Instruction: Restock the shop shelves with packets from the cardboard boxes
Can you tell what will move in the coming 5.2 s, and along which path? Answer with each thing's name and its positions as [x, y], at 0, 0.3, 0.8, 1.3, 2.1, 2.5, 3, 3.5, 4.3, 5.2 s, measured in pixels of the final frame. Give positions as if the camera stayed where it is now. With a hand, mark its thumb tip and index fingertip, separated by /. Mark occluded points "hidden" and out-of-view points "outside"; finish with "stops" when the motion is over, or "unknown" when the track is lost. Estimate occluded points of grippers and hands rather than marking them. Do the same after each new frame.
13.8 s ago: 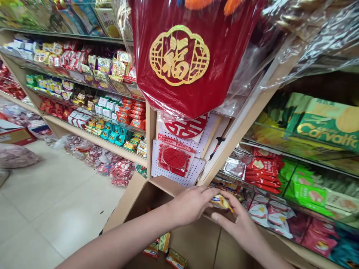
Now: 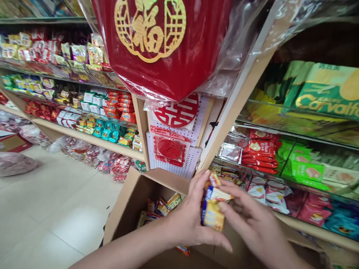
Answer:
bunch of yellow and blue snack packets: [213, 207] [178, 234] [166, 253] [169, 251] stops
left hand: [225, 240]/[204, 173] [184, 257]/[181, 215] outside/[170, 236] [176, 268]/[172, 236] [178, 266]/[174, 236] [179, 266]/[175, 236] [179, 266]/[176, 237] [180, 268]/[176, 238] outside/[176, 240] outside/[176, 239]
right hand: [224, 210]/[217, 192] [227, 193]/[220, 193] [220, 173]/[221, 174] [226, 184]/[222, 181] [215, 183]/[216, 182] [216, 175]/[217, 173] [218, 167]/[218, 163] [219, 166]/[222, 165] [231, 183]/[229, 172] [230, 169]/[228, 165]

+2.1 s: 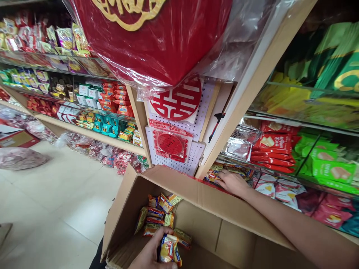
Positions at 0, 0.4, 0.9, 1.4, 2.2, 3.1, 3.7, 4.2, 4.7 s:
bunch of yellow and blue snack packets: [169, 250] [169, 249] [170, 249] [171, 252] [169, 253] [170, 251] [170, 254] [183, 259] outside
yellow and blue snack packet: hidden hidden hidden hidden hidden hidden hidden [216, 243] outside
left hand: [177, 268]/[174, 235] [178, 268]/[175, 235] [179, 268]/[176, 236] outside/[176, 237] outside/[176, 239] outside/[176, 238] outside/[176, 228] outside/[190, 205] outside/[199, 255]
right hand: [219, 179]/[219, 178] [220, 171]/[221, 168] [222, 162]/[223, 158] [224, 162]/[226, 161] [236, 180]/[234, 168] [235, 165]/[233, 160] [242, 183]/[239, 177] [226, 255]/[215, 228] outside/[203, 252]

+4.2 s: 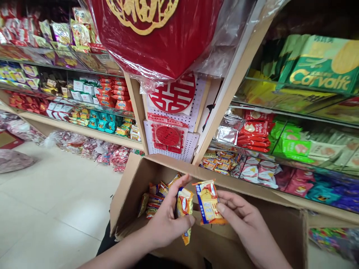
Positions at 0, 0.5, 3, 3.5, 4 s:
open cardboard box: [210, 213] [210, 213] [186, 181] [190, 190] [206, 211]
bunch of yellow and blue snack packets: [185, 211] [182, 231] [177, 165] [175, 163] [228, 212]
yellow and blue snack packet: [209, 202] [202, 227] hidden hidden hidden
left hand: [197, 222]/[188, 177] [200, 221]/[196, 215] [180, 166]/[182, 157] [178, 165]/[181, 155] [222, 225]/[238, 187]
right hand: [216, 206]/[208, 193] [205, 233]/[199, 216] unknown

